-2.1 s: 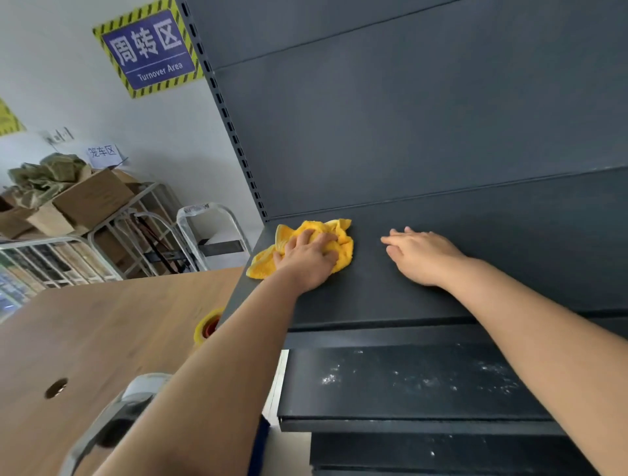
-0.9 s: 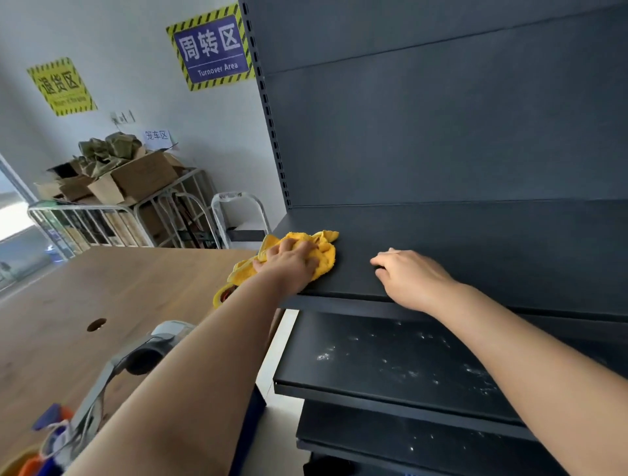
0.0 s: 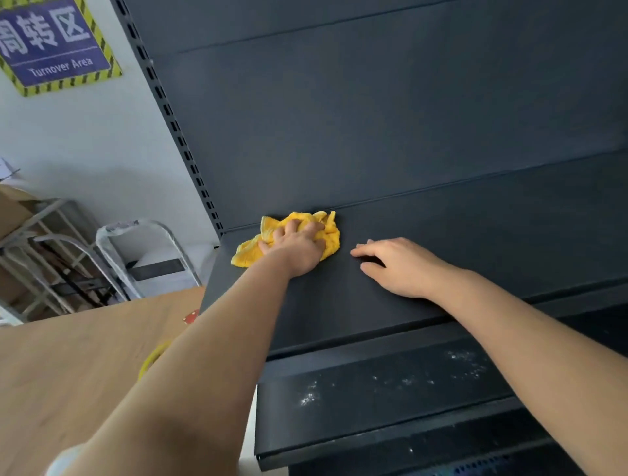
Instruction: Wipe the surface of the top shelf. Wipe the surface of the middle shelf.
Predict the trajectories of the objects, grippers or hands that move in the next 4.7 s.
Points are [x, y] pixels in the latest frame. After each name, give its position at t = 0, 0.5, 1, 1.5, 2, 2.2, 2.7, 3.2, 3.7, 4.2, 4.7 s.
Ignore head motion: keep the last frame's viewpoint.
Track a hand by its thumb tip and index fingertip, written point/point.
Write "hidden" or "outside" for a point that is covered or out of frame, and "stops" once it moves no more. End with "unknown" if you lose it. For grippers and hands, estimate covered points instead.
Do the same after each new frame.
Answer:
yellow cloth: [291, 237] [359, 259] [440, 349] [406, 454] [323, 385] [327, 399] [309, 369] [336, 346] [331, 381] [301, 410] [330, 383]
left hand: [320, 239]/[322, 225] [397, 264]/[399, 247] [463, 371]/[476, 339] outside/[423, 449] [335, 396]/[334, 381] [329, 402]/[321, 383] [320, 378]/[311, 355] [351, 353]/[342, 333] [342, 392]/[332, 370] [317, 421]/[305, 397] [348, 393]/[339, 368]
right hand: [363, 260]/[349, 249] [463, 278]/[451, 266] [558, 378]/[533, 345] [465, 462]/[444, 425] [384, 412]/[375, 391] [377, 407]/[369, 389] [369, 393]/[365, 383] [383, 390]/[372, 373] [393, 395]/[379, 381] [381, 408]/[373, 392] [389, 390]/[377, 373]

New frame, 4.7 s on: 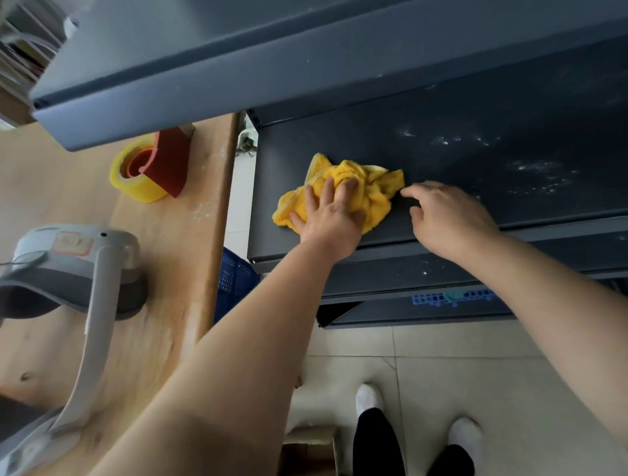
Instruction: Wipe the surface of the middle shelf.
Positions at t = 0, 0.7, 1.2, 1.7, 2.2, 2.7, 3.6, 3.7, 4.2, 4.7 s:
yellow cloth: [339, 194] [339, 135] [451, 155] [428, 216] [526, 197] [486, 184] [529, 82] [559, 83] [528, 146] outside
left hand: [361, 206]/[353, 178] [361, 139]/[348, 118] [479, 174]/[471, 141] [438, 232]/[439, 199] [487, 175]/[472, 164] [394, 190]/[395, 155] [443, 151]/[450, 124] [441, 154]/[449, 121] [436, 156]/[442, 122] [442, 179]/[456, 138]
right hand: [417, 201]/[403, 183] [453, 176]/[437, 159] [536, 176]/[512, 157] [556, 203]/[527, 178] outside [438, 202]/[448, 159] [499, 89]/[508, 73] [523, 89]/[533, 72] [490, 152]/[485, 134] [599, 167]/[607, 139]

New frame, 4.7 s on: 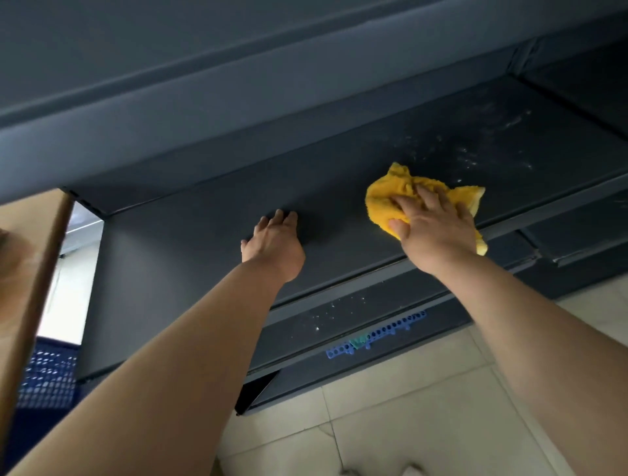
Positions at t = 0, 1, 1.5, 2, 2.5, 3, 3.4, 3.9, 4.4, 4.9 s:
yellow cloth: [422, 206] [423, 198] [480, 176] [384, 143] [451, 121] [490, 158] [483, 182] [542, 159] [599, 145] [520, 186]
left hand: [282, 243]/[288, 204] [343, 220]/[343, 192] [399, 197]/[379, 172] [396, 198]/[371, 172] [395, 199]/[370, 174] [394, 198]/[371, 173] [394, 197]/[371, 171] [483, 186]/[457, 157] [531, 158]/[508, 158] [490, 136]/[480, 137]
right hand: [393, 215]/[396, 191] [397, 208]/[392, 184] [452, 185]/[445, 163] [366, 155]/[354, 142] [433, 127]/[429, 113] [465, 163]/[463, 145] [461, 194]/[448, 175] [524, 171]/[507, 152] [585, 167]/[570, 150] [545, 162]/[524, 144]

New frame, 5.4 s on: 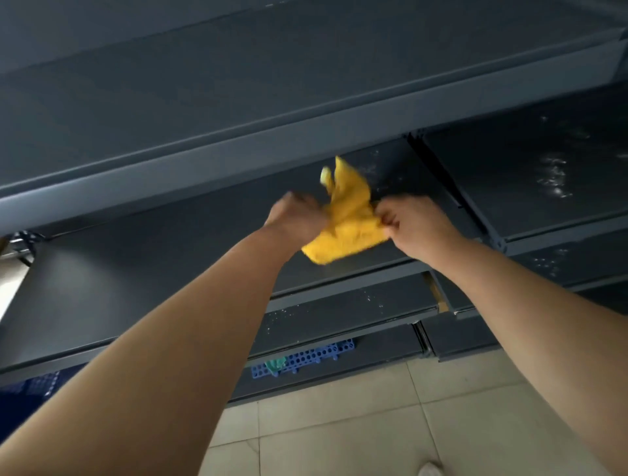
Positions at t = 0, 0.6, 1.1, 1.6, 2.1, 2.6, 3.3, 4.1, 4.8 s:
yellow cloth: [345, 218] [370, 219] [410, 180] [387, 154] [327, 192] [419, 220] [453, 212] [498, 168] [474, 138]
left hand: [323, 215]/[324, 218] [383, 229]/[374, 204] [423, 190]/[415, 171] [397, 160]/[382, 153] [339, 199]/[321, 192] [429, 242]/[415, 212] [458, 233]/[451, 204] [509, 181]/[493, 161] [495, 145]/[468, 134]
right hand: [391, 220]/[371, 217] [455, 217]/[438, 210] [471, 200]/[455, 185] [462, 189]/[456, 187] [460, 193]/[454, 176] [509, 223]/[484, 196] [541, 229]/[514, 206] [615, 183]/[595, 166] outside

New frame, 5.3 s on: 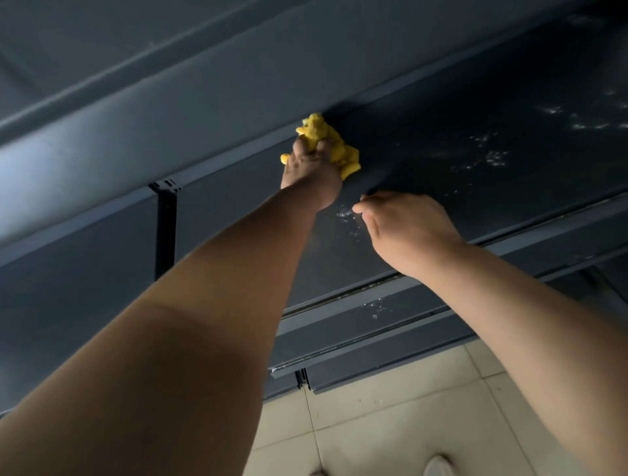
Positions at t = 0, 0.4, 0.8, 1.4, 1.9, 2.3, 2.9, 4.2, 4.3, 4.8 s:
yellow cloth: [324, 147] [307, 176] [226, 219] [321, 211] [333, 243] [191, 286] [171, 255] [354, 209] [360, 208] [203, 273]
left hand: [331, 162]/[324, 134] [312, 186]/[312, 159] [233, 243]/[228, 207] [337, 239]/[325, 197] [340, 279]/[334, 224] [196, 327]/[191, 279] [194, 276]/[149, 194] [235, 251]/[237, 223] [226, 254]/[220, 229] [126, 291]/[134, 258]
right hand: [368, 207]/[354, 207] [363, 207]/[362, 211] [354, 217]/[360, 206] [424, 223]/[400, 192] [436, 246]/[403, 208] [318, 297]/[290, 259] [283, 287]/[268, 248] [354, 239]/[325, 203] [359, 240]/[332, 203] [180, 307]/[180, 276]

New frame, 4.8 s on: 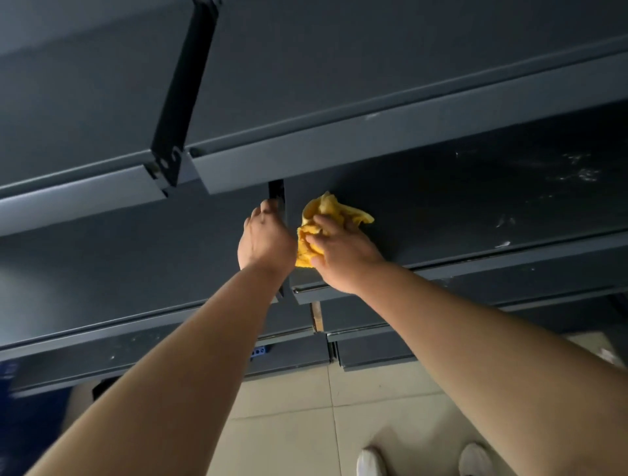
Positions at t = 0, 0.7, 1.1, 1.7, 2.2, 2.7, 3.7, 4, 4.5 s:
yellow cloth: [329, 228] [446, 223] [566, 200] [461, 164] [551, 152] [547, 190] [547, 122] [604, 142] [535, 202]
left hand: [272, 230]/[274, 206] [389, 241]/[381, 206] [474, 216]/[446, 182] [446, 208]/[415, 183] [447, 210]/[414, 184] [442, 212]/[415, 190] [459, 176]/[449, 160] [473, 191]/[463, 173] [464, 223]/[456, 199]
right hand: [311, 251]/[305, 228] [429, 250]/[419, 228] [547, 226]/[536, 205] [451, 183]/[436, 167] [540, 178]/[526, 152] [528, 213]/[517, 189] [540, 141]/[523, 120] [594, 164]/[577, 142] [524, 218]/[503, 202]

